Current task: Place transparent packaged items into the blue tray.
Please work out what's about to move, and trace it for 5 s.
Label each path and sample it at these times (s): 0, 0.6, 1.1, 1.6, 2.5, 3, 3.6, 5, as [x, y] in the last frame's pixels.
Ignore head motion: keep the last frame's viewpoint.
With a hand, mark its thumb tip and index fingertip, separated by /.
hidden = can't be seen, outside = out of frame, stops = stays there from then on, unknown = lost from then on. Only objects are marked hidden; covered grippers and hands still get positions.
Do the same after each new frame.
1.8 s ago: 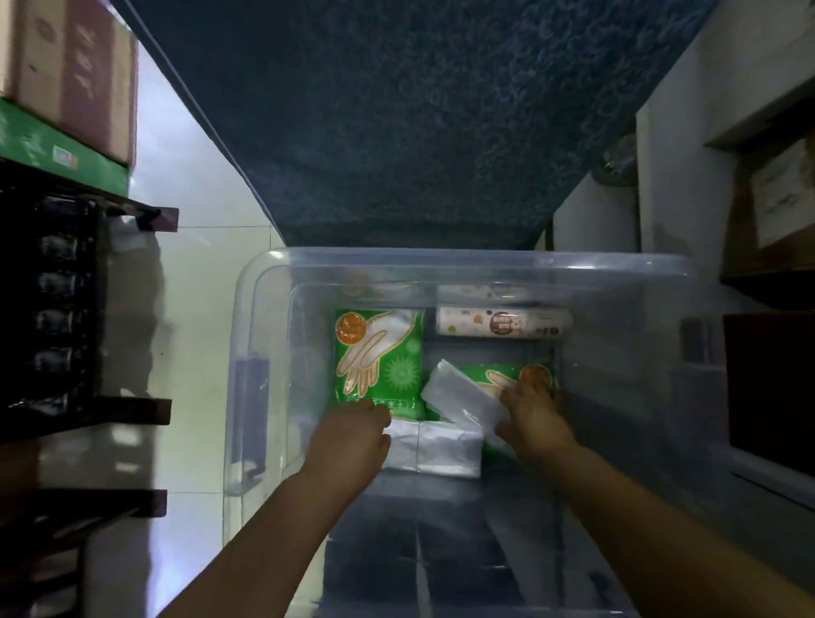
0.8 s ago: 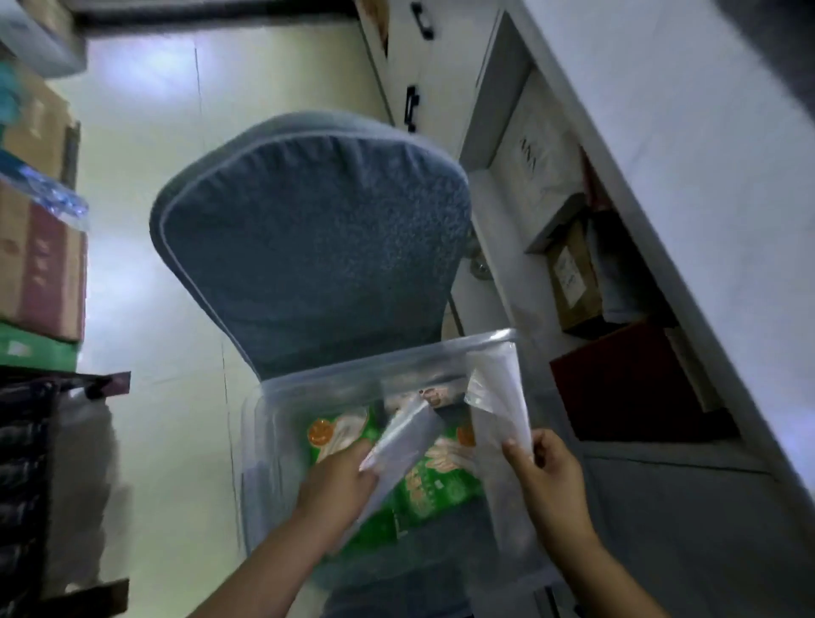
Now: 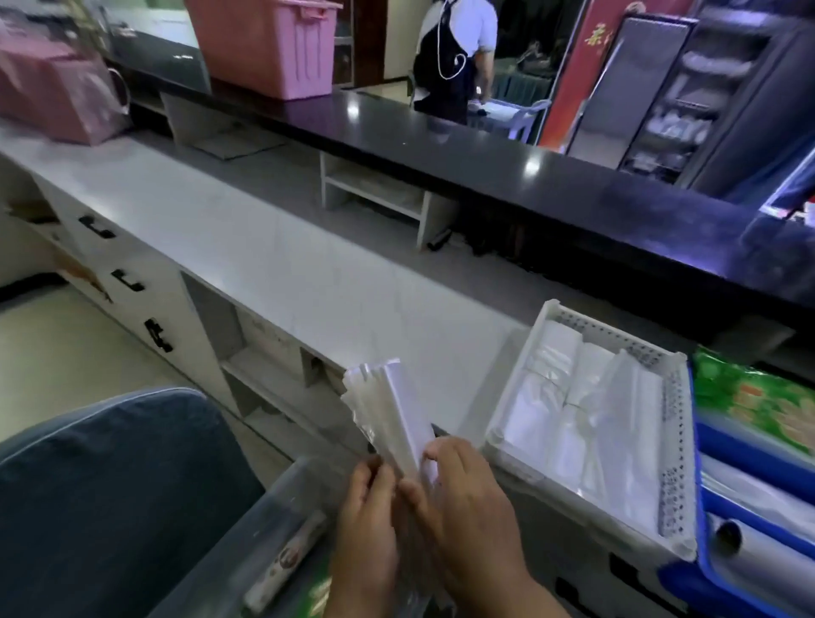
folded clear plastic bag pack: [405, 452] outside outside outside outside outside outside outside
folded clear plastic bag pack: [382, 452] outside outside outside outside outside outside outside
left hand: [389, 460]/[405, 457] [752, 452]/[745, 451] outside outside/[814, 364] [784, 494]/[781, 493] outside/[805, 515] [798, 519]/[794, 510] [790, 495]/[775, 490]
right hand: [398, 475]/[418, 474] outside/[777, 464] outside outside outside outside outside/[788, 445] outside

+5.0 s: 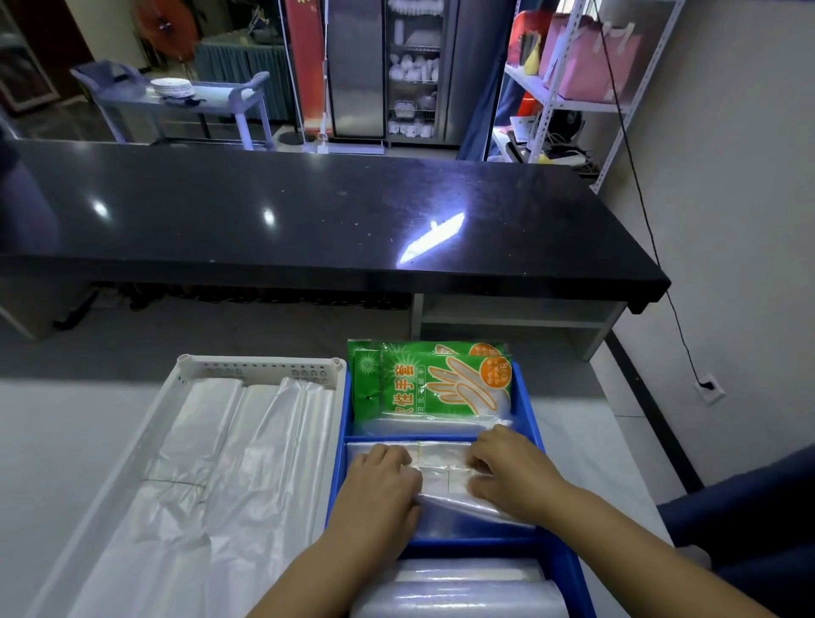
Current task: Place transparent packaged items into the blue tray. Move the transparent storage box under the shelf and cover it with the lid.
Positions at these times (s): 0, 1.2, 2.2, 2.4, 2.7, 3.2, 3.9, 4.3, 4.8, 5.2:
folded clear plastic bag pack: [436, 469] [423, 460] [422, 486] stops
folded clear plastic bag pack: [434, 482] [425, 472] [421, 501] stops
left hand: [415, 502]/[412, 495] [326, 496]/[336, 481] unknown
right hand: [467, 475]/[475, 474] [483, 451]/[482, 441] outside outside outside outside outside outside unknown

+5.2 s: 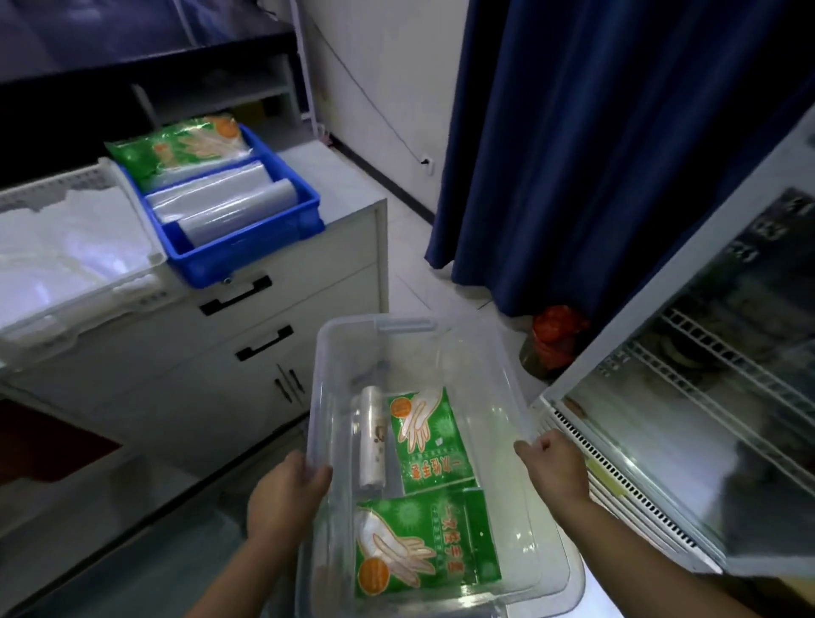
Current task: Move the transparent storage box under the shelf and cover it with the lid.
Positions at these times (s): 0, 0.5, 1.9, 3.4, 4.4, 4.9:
transparent storage box: [430, 474] [475, 338] [434, 117] [303, 57] [200, 41] [115, 53]
left hand: [326, 463]/[310, 482] [395, 306]/[382, 315] [393, 107]/[387, 105] [274, 53]/[275, 52] [176, 39]/[178, 41] [87, 56]/[90, 60]
right hand: [518, 445]/[534, 457] [555, 328]/[564, 340] [476, 103]/[483, 102] [323, 42]/[330, 38] [211, 28]/[216, 23] [130, 37]/[137, 32]

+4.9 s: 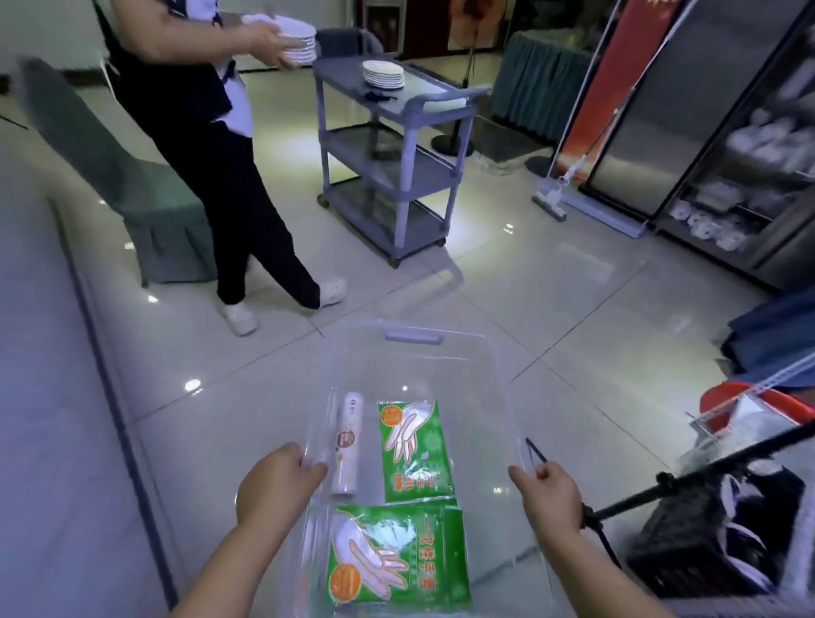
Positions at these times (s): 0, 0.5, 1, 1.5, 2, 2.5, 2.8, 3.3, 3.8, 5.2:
transparent storage box: [414, 478] [453, 336] [523, 261] [591, 231] [667, 264] [680, 308] [657, 334] [643, 352] [652, 347] [652, 347]
transparent box lid: hidden [748, 456] [748, 456] [748, 456] [748, 456] [748, 456] [748, 456] [748, 456] [748, 456] [748, 377]
left hand: [313, 464]/[299, 476] [387, 305]/[376, 306] [476, 231]/[468, 226] [556, 200]/[548, 195] [641, 232]/[632, 230] [652, 282]/[653, 277] [635, 308]/[632, 305] [616, 327]/[615, 324] [641, 323]/[642, 329] [744, 340]/[740, 348]
right hand: [514, 471]/[533, 489] [527, 352]/[539, 362] [586, 277]/[594, 282] [637, 254]/[639, 260] [712, 292]/[712, 292] [714, 341]/[720, 338] [680, 365]/[684, 367] [663, 381]/[666, 382] [684, 376]/[682, 376] [719, 326]/[714, 343]

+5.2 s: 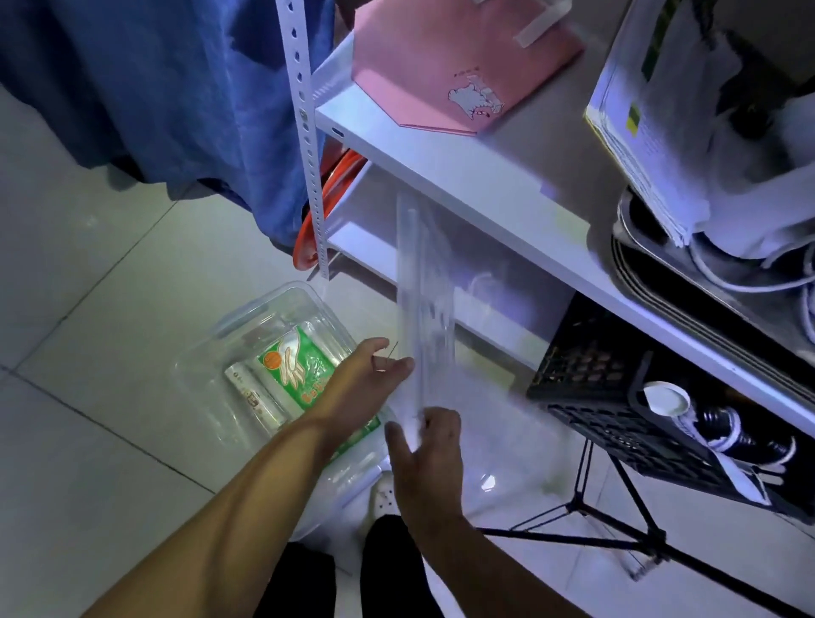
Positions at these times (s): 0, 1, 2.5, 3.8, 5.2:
transparent storage box: [287, 395] [287, 395] [287, 395] [287, 395] [292, 374]
transparent box lid: [425, 312] [294, 403] [282, 358] [292, 367] [299, 369]
left hand: [413, 361]/[396, 343] [230, 471]/[222, 470] [294, 436]/[237, 421] [332, 474]/[332, 425] [197, 374]/[186, 370]
right hand: [388, 423]/[412, 415] [380, 395]/[388, 386] [376, 401]/[413, 395] [391, 408]/[397, 410] [389, 383]/[416, 372]

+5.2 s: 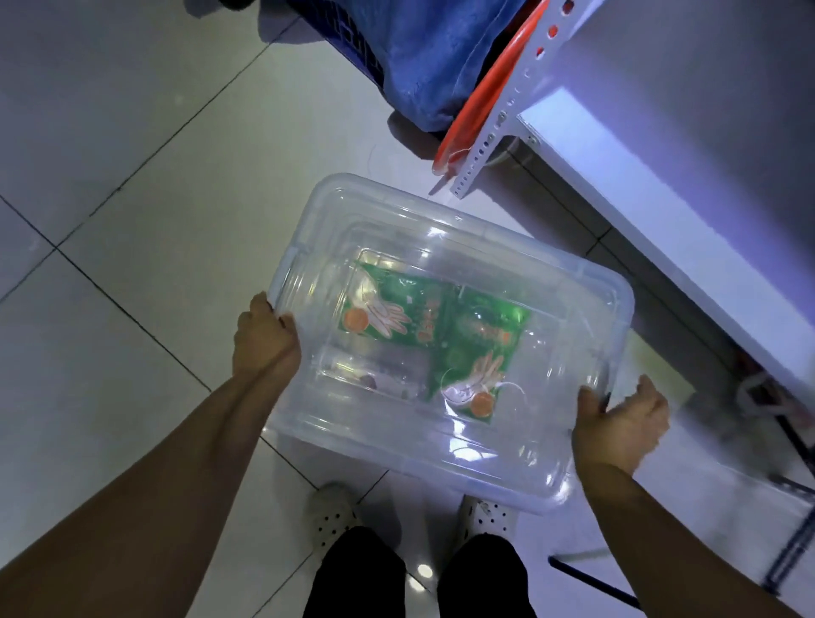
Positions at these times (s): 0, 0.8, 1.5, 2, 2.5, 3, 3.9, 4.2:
transparent storage box: [439, 347] outside outside outside outside outside hidden hidden
transparent box lid: [446, 338] outside outside outside outside outside hidden hidden
left hand: [283, 310]/[267, 300] [475, 236]/[451, 241] outside/[810, 25] outside outside outside unknown
right hand: [580, 389]/[629, 380] outside outside outside outside outside unknown

